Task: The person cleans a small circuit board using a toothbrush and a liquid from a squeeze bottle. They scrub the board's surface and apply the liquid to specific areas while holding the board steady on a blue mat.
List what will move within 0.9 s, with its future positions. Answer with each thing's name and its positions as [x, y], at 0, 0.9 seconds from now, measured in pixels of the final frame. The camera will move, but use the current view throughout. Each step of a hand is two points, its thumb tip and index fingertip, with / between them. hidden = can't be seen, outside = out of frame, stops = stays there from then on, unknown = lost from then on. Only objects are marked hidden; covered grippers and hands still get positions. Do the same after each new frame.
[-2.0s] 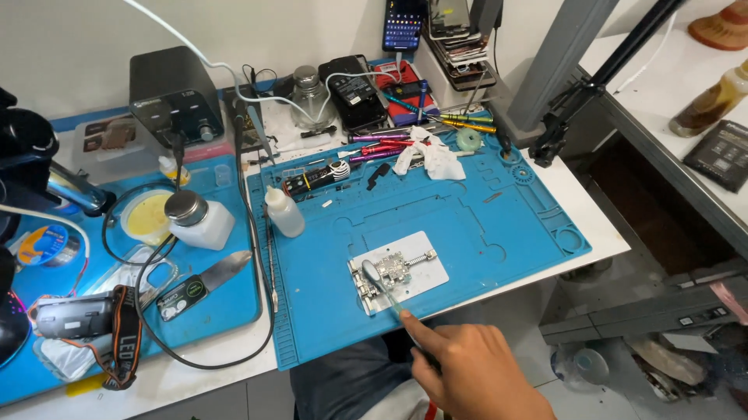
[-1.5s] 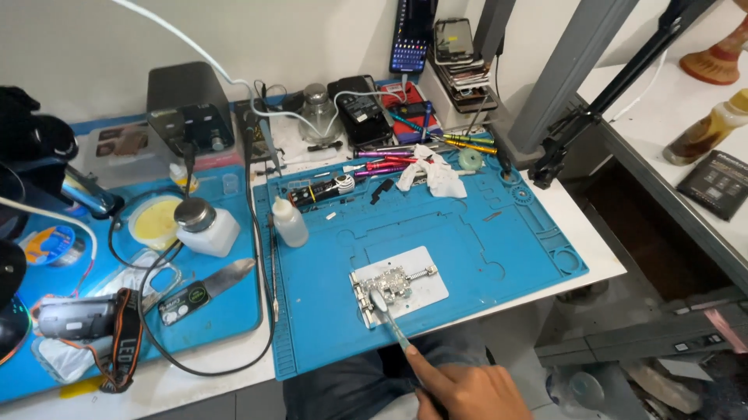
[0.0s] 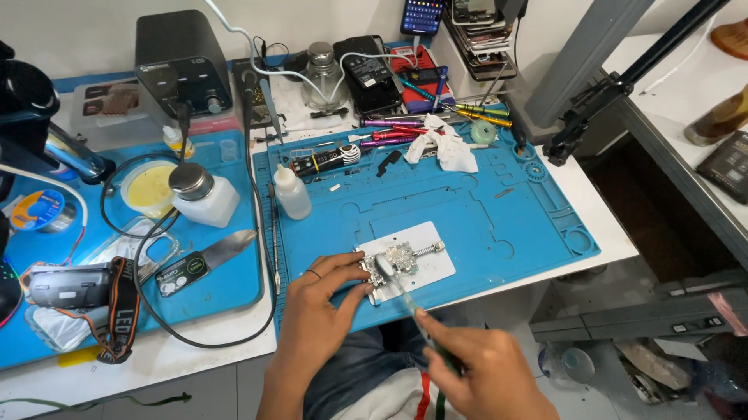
green toothbrush with white head: [414, 312] [435, 314]
metal holder with clamped circuit board: [404, 261] [421, 265]
left hand: [370, 286]/[371, 278] [403, 300]/[389, 290]
right hand: [433, 351]/[421, 305] [463, 344]/[446, 303]

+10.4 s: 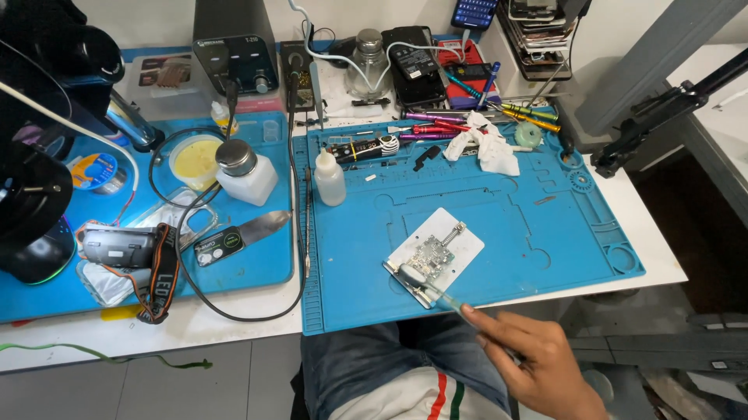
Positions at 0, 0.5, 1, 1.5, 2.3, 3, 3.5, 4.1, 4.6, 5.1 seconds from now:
green toothbrush with white head: [459, 307] [465, 299] [470, 293] [465, 288] [456, 309] [470, 314] [474, 301] [454, 313] [457, 303] [458, 296]
right hand: [486, 331]/[472, 299] [484, 331]/[471, 298] [486, 328]/[474, 298] [483, 322]/[472, 287] [486, 330]/[475, 296] [496, 340]/[488, 307] [490, 333]/[483, 304] [481, 330]/[471, 301] [485, 320]/[470, 290] [486, 318]/[470, 285]

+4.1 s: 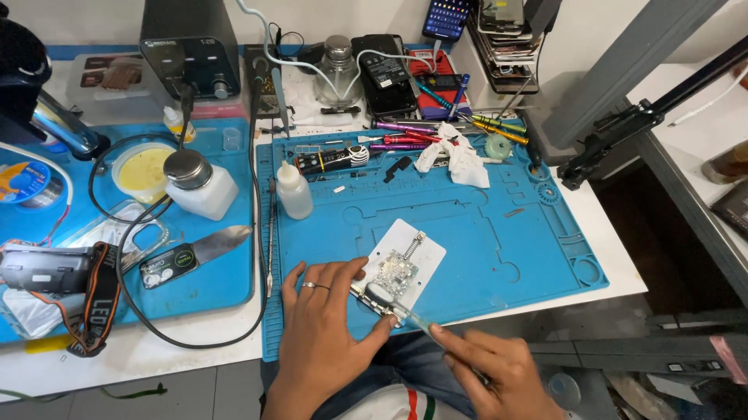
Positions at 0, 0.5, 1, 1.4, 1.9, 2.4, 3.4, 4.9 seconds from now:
green toothbrush with white head: [427, 328] [429, 317] [430, 310] [425, 321] [430, 306] [455, 216] [405, 225] [397, 200]
metal holder with clamped circuit board: [399, 268] [399, 265] [399, 263] [399, 267] [402, 261] [398, 239] [395, 259] [395, 263]
left hand: [392, 314]/[367, 267] [407, 308]/[369, 249] [405, 307]/[369, 250] [400, 305]/[370, 250] [404, 302]/[366, 240] [370, 264]/[356, 204] [367, 272]/[364, 217] [377, 278]/[370, 219]
right hand: [454, 345]/[443, 315] [458, 335]/[442, 304] [458, 332]/[442, 299] [458, 337]/[441, 305] [456, 327]/[440, 293] [477, 221]/[463, 207] [387, 189]/[407, 199] [382, 177]/[395, 184]

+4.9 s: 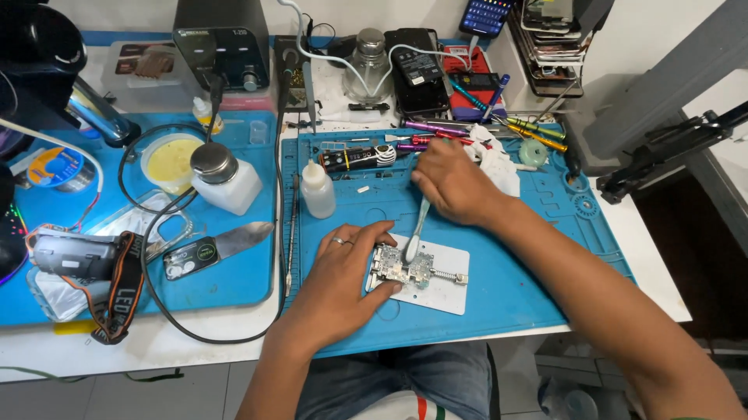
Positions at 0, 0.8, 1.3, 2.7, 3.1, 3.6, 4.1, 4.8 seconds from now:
green toothbrush with white head: [424, 207] [408, 217] [401, 222] [406, 222] [421, 196] [411, 223] [422, 210] [417, 224]
right hand: [411, 182]/[423, 190] [399, 182]/[411, 190] [391, 186]/[405, 196] [398, 188]/[411, 197] [410, 174]/[422, 183] [402, 189]/[413, 197] stops

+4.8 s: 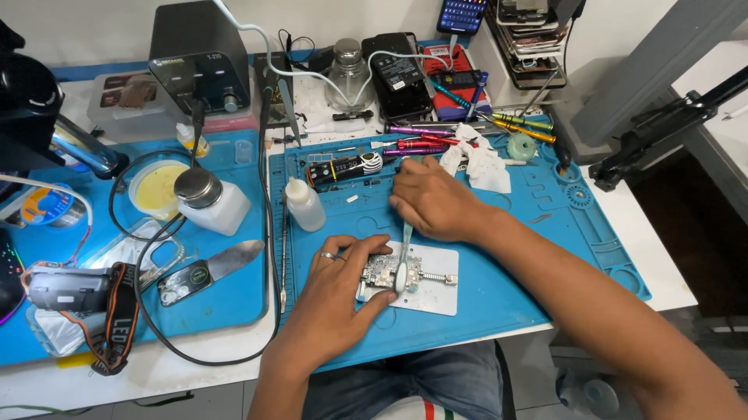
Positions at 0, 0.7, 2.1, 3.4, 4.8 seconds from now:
green toothbrush with white head: [408, 228] [422, 205] [408, 221] [396, 237] [410, 214]
right hand: [393, 194]/[406, 201] [406, 181]/[419, 189] [391, 194]/[406, 200] [383, 202]/[397, 207] [395, 191]/[411, 197]

